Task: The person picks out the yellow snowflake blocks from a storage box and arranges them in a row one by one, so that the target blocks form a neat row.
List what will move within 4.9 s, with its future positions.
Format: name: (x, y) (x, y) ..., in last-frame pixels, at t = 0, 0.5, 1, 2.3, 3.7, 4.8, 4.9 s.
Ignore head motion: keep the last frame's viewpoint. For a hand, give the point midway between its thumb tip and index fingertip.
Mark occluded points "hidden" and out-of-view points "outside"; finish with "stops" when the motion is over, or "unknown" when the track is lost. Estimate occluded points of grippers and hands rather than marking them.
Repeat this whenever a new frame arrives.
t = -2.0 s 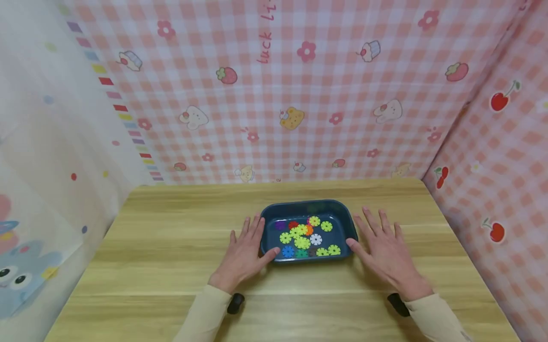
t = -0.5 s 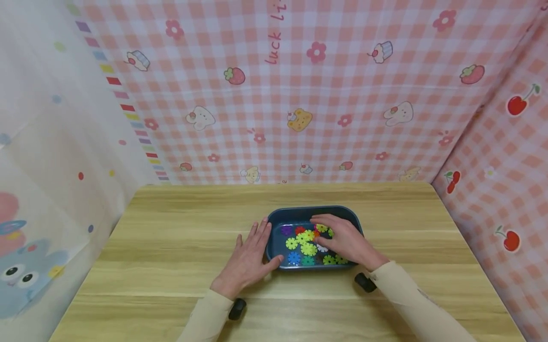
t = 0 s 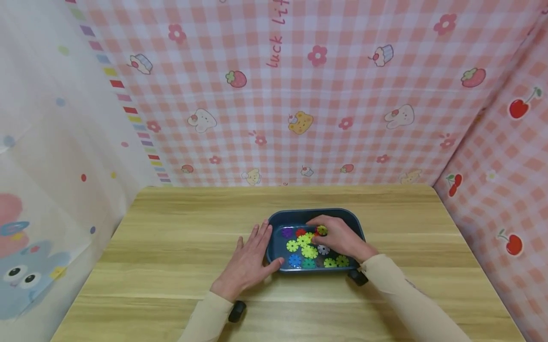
yellow snowflake block: (309, 237) (309, 237) (310, 238) (312, 245) (283, 301) (281, 306) (281, 306)
right hand: (306, 230) (304, 234) (303, 236) (309, 239) (281, 287) (279, 294) (280, 294)

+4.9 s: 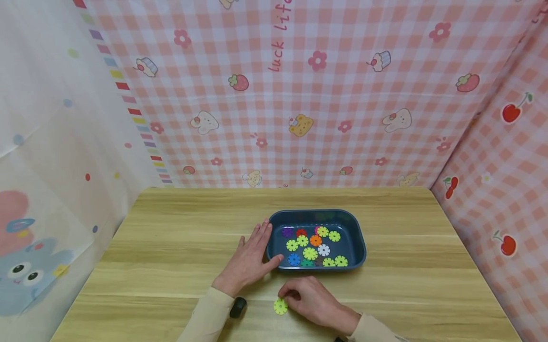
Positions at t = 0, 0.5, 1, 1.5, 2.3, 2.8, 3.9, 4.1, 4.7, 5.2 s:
yellow snowflake block: (310, 254) (310, 254) (310, 254) (310, 254) (310, 253) (310, 253) (315, 248) (317, 250) (315, 263) (311, 275)
right hand: (280, 293) (291, 276) (305, 251) (306, 247) (304, 250) (304, 252) (310, 246) (311, 249) (310, 262) (307, 275)

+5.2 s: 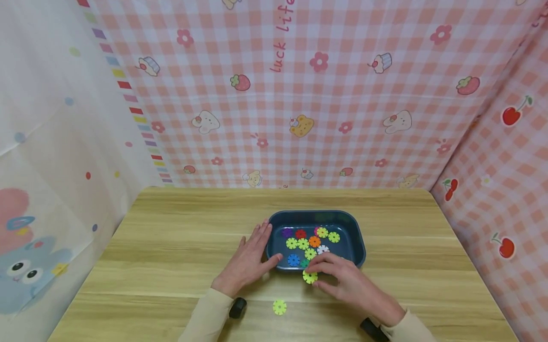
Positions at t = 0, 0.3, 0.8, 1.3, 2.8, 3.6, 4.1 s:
yellow snowflake block: (310, 276) (306, 284) (300, 295) (296, 301) stops
right hand: (306, 275) (302, 283) (297, 292) (292, 296) (291, 300) (320, 247) (324, 234)

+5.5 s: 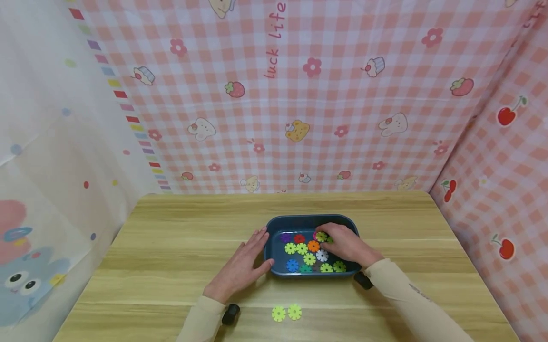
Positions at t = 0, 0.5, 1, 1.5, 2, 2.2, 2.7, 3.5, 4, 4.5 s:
yellow snowflake block: (321, 237) (321, 240) (320, 242) (320, 242) (320, 237) (321, 236) (323, 242) (320, 271) (316, 289) (312, 303)
right hand: (315, 235) (314, 240) (313, 239) (314, 239) (314, 236) (314, 236) (317, 240) (314, 269) (309, 287) (306, 298)

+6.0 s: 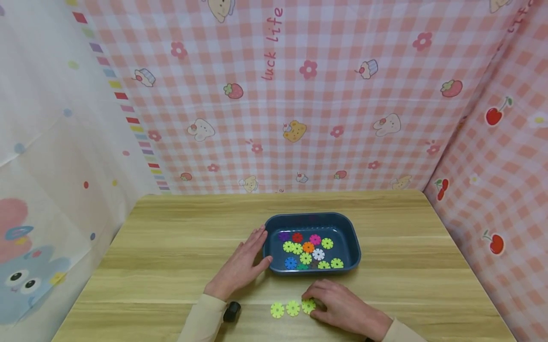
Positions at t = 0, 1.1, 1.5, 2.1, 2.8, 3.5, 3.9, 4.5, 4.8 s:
right hand: (302, 301) (319, 259) (320, 245) (315, 240) stops

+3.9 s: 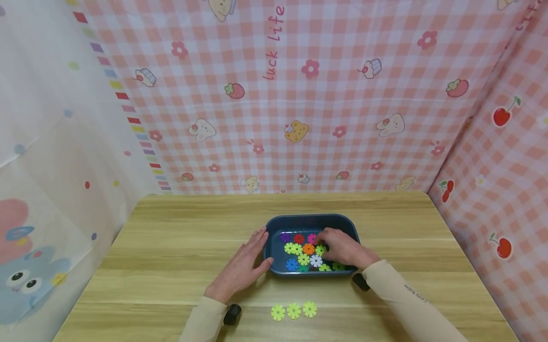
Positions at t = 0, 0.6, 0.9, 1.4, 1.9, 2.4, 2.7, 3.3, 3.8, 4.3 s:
yellow snowflake block: (320, 250) (320, 249) (320, 247) (319, 243) (321, 246) (322, 256) (324, 264) (326, 276) (327, 293) (325, 307)
right hand: (315, 247) (316, 247) (315, 245) (313, 242) (315, 245) (317, 255) (318, 262) (321, 275) (321, 290) (318, 302)

